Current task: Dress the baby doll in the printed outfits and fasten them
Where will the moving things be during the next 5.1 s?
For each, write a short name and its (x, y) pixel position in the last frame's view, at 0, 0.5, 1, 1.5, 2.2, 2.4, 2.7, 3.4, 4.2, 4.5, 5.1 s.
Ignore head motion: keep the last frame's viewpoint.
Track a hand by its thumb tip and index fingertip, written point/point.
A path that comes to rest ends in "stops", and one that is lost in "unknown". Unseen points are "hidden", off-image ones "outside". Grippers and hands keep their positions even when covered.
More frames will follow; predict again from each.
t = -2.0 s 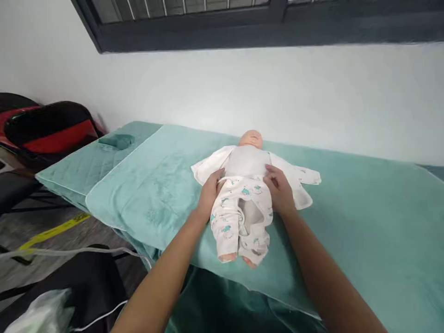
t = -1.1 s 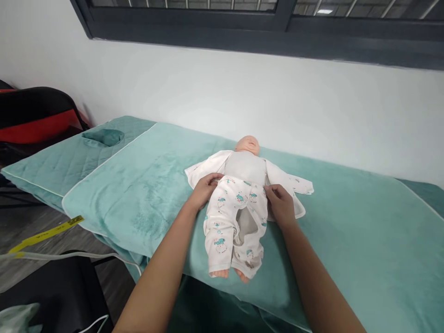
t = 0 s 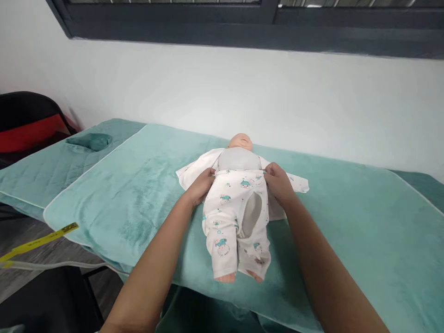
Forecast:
left hand: (222, 182)/(219, 178) (216, 175)/(215, 172) (218, 172)/(215, 175) (216, 166)/(214, 169) (218, 155)/(218, 158) (218, 157)/(216, 160) (214, 156)/(212, 159) (219, 172)/(218, 174) (222, 179)/(222, 177) (221, 177)/(223, 174) (222, 180)/(224, 173)
right hand: (262, 179)/(268, 179) (258, 178)/(259, 175) (254, 174)/(258, 179) (253, 169)/(257, 173) (255, 161)/(259, 166) (252, 159)/(255, 164) (252, 158)/(254, 162) (258, 171)/(258, 174) (255, 187)/(252, 181) (259, 180)/(254, 176) (259, 177)/(259, 177)

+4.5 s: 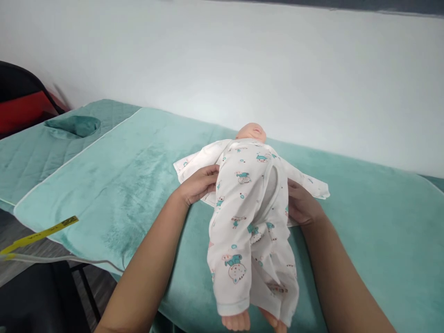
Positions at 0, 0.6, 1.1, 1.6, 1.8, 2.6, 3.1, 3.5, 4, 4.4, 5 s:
baby doll: (249, 157) (251, 156) (250, 154) (250, 155) (247, 155) (246, 155) (246, 155) (246, 151) stops
white printed baby pants: (251, 225) (245, 226) (246, 226) (249, 229) (238, 226) (235, 222) (235, 223) (236, 218) (237, 217) (237, 217) (239, 214)
left hand: (227, 179)/(228, 174) (228, 182)/(230, 173) (227, 180)/(227, 174) (227, 172)/(221, 172) (227, 170)/(220, 168) (214, 160)/(216, 166) (225, 157)/(230, 151) (227, 145)/(228, 151) (227, 149)/(227, 151) (225, 146)/(225, 149) (224, 143)/(224, 146)
right hand: (274, 186)/(267, 178) (273, 181)/(273, 180) (266, 186)/(275, 179) (266, 182)/(271, 175) (265, 183)/(270, 177) (268, 170)/(268, 178) (271, 167)/(266, 167) (267, 152)/(266, 162) (259, 147)/(262, 157) (259, 149)/(259, 154) (259, 146)/(262, 152)

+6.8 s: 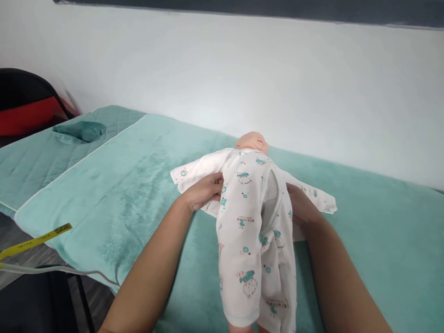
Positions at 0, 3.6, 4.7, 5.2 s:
white printed baby pants: (256, 235) (242, 222) (235, 228) (238, 225)
right hand: (270, 195)/(261, 187) (262, 184)/(258, 177) (263, 183)/(258, 177) (266, 185)/(262, 179)

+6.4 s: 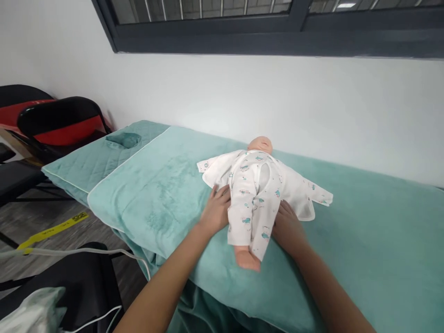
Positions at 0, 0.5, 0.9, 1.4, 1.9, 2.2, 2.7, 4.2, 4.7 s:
white printed baby shirt: (223, 170) (223, 170) (223, 170) (289, 198) (262, 185) (262, 186) (255, 192) stops
left hand: (235, 210)/(242, 203) (231, 200)/(236, 191) (225, 205)/(227, 207) (210, 183)/(207, 177) (242, 178)/(247, 177) (243, 205)/(246, 204) (255, 175)/(259, 166) (263, 150)/(264, 152) (266, 151)/(264, 153)
right hand: (265, 219)/(258, 207) (266, 222)/(257, 221) (287, 231)/(266, 217) (315, 221)/(318, 215) (282, 196)/(279, 198) (281, 222)/(276, 224) (266, 169)/(268, 170) (266, 153)/(264, 155) (269, 156)/(266, 155)

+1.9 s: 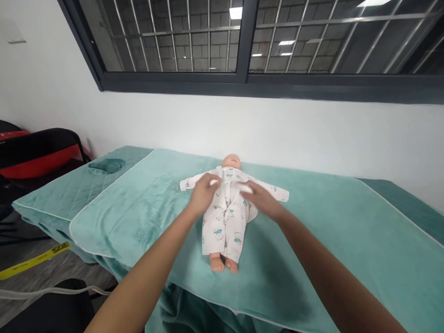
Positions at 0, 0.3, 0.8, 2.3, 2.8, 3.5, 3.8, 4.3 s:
left hand: (215, 186)/(219, 185) (218, 207)/(221, 206) (226, 183)/(228, 176) (232, 164)/(233, 165) stops
right hand: (243, 195)/(243, 197) (245, 214)/(243, 217) (235, 178)/(237, 178) (234, 166)/(233, 167) (236, 167)/(235, 167) (234, 169)/(229, 169) (234, 169)/(233, 167) (233, 170)/(233, 167)

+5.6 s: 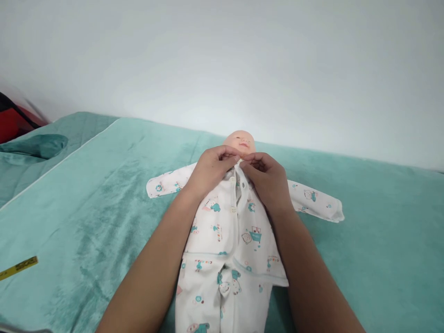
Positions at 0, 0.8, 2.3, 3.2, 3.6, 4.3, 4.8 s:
left hand: (242, 159)/(245, 158) (241, 160)/(238, 165) (238, 168)/(241, 161) (234, 184)/(232, 192) (240, 179)/(238, 183) stops
right hand: (244, 165)/(243, 161) (241, 168)/(242, 165) (246, 163)/(245, 163) (247, 190)/(252, 197) (242, 178)/(245, 186) stops

